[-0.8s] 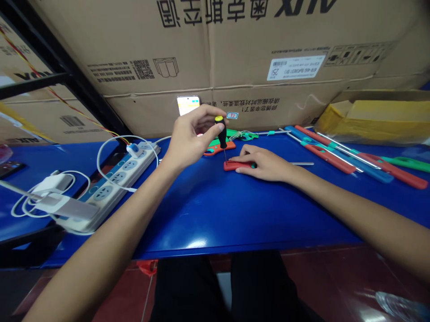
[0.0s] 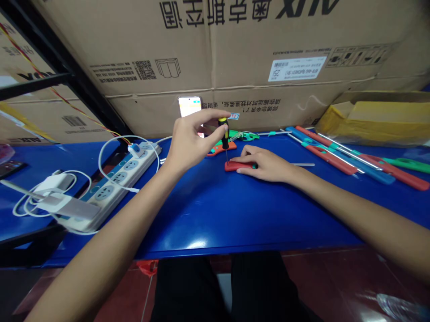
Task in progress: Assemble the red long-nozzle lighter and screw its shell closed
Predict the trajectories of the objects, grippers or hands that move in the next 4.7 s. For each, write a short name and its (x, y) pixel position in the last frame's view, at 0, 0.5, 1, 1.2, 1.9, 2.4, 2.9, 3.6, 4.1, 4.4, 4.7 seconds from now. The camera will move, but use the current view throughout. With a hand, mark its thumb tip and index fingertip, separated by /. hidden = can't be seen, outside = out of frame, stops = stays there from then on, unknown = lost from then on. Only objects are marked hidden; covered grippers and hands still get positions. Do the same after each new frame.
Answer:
red long-nozzle lighter: (251, 166) (251, 166) (251, 165) (251, 165) (251, 166) (252, 166) (250, 165) (236, 158) (225, 152) stops
black and yellow screwdriver: (225, 137) (223, 136) (223, 137) (223, 136) (224, 138) (203, 126) (220, 156) (216, 160) (214, 163) stops
left hand: (232, 126)/(232, 117) (232, 125)/(234, 117) (232, 124)/(235, 117) (233, 126)/(235, 117) (237, 127)/(229, 123) (201, 110)/(195, 117) (211, 161)/(212, 153) (223, 160)/(224, 155) (205, 154)/(205, 148) (212, 161)/(218, 156) (210, 164)/(218, 157)
right hand: (237, 171)/(228, 162) (237, 170)/(227, 162) (237, 171)/(227, 162) (237, 171)/(227, 161) (238, 171)/(228, 162) (238, 170)/(229, 162) (237, 171)/(229, 161) (226, 164)/(220, 152) (225, 154)/(224, 151) (224, 151)/(222, 148) (226, 152)/(218, 147)

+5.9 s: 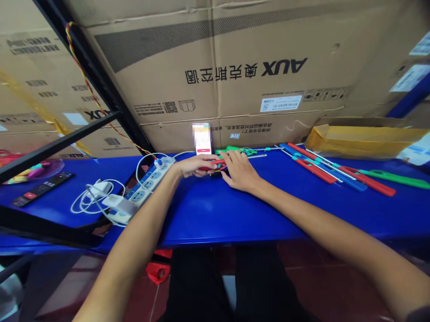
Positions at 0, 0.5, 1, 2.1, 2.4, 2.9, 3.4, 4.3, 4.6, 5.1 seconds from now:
red long-nozzle lighter: (222, 164) (228, 162) (215, 172) (217, 175) (217, 178) (216, 177) (219, 178) (218, 177) (218, 180) (216, 176)
left hand: (217, 172)/(221, 166) (224, 172)/(223, 168) (203, 170)/(209, 170) (197, 178)/(198, 176) (197, 177)/(198, 174) (196, 177)/(198, 175) (196, 179)/(199, 176) (202, 182)/(201, 178) (199, 183)/(202, 178) (201, 180)/(201, 176)
right hand: (222, 171)/(218, 154) (229, 168)/(225, 151) (225, 169)/(217, 165) (225, 174)/(222, 174) (224, 179)/(225, 183) (222, 177)/(225, 182) (223, 178)/(224, 182) (220, 177)/(218, 174) (219, 181)/(215, 175) (220, 174)/(215, 171)

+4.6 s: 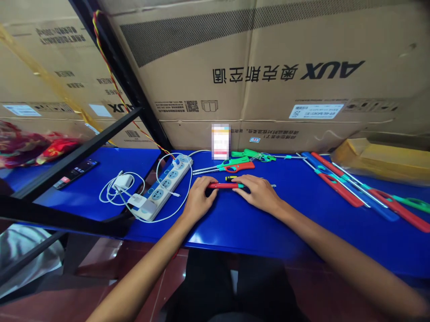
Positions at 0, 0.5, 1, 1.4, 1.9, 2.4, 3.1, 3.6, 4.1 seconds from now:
left hand: (215, 189)/(219, 184) (218, 187)/(218, 182) (219, 188)/(218, 187) (220, 190)/(218, 190) (215, 187)/(216, 183) (212, 188)/(216, 183) (222, 161)/(229, 162) (211, 170)/(216, 171) (234, 174)/(236, 169)
right hand: (235, 188)/(232, 182) (237, 184)/(233, 179) (237, 186)/(233, 181) (237, 186)/(233, 182) (241, 185)/(237, 183) (240, 185)/(237, 184) (253, 173)/(250, 172) (257, 171)/(257, 175) (247, 159)/(249, 163)

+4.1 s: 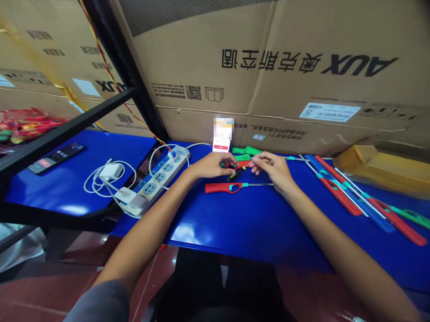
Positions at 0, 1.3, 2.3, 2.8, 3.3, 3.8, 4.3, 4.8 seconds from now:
black and yellow screwdriver: (236, 173) (228, 164) (226, 162) (225, 166) (226, 169) (226, 172) (223, 173) (230, 172)
left hand: (235, 174)/(237, 168) (227, 168)/(228, 170) (228, 166)/(228, 167) (224, 167)/(224, 171) (225, 173)/(226, 174) (226, 176)/(225, 173) (226, 163)/(221, 168) (230, 169)/(227, 172)
right hand: (251, 159)/(252, 163) (253, 170)/(253, 172) (251, 169)/(254, 167) (248, 173)/(249, 170) (250, 170)/(245, 172) (249, 175)/(246, 175) (242, 187)/(240, 182) (243, 188)/(243, 185)

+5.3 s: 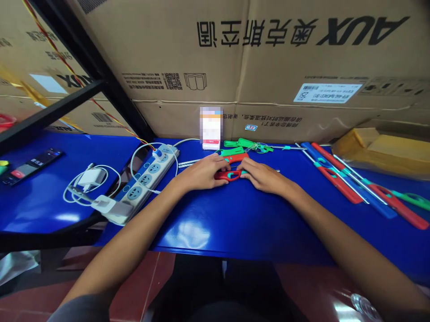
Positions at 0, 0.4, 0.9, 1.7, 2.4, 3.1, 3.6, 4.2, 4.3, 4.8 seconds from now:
red long-nozzle lighter: (235, 174) (236, 167) (236, 167) (238, 162) (247, 171) (246, 168) (245, 167) (246, 174) (244, 173) (242, 166)
left hand: (228, 182)/(230, 174) (225, 173)/(225, 166) (224, 174)/(224, 166) (232, 177)/(238, 166) (227, 185)/(234, 180) (228, 184)/(235, 179) (229, 182)/(236, 178) (225, 186)/(238, 177) (226, 182)/(237, 175) (229, 171)/(234, 163)
right hand: (241, 176)/(239, 175) (243, 169)/(238, 164) (242, 169)/(238, 164) (249, 162)/(238, 157) (228, 202)/(221, 206) (227, 201)/(220, 204) (226, 201)/(219, 204) (241, 179)/(234, 167) (242, 176)/(237, 169) (243, 169)/(241, 163)

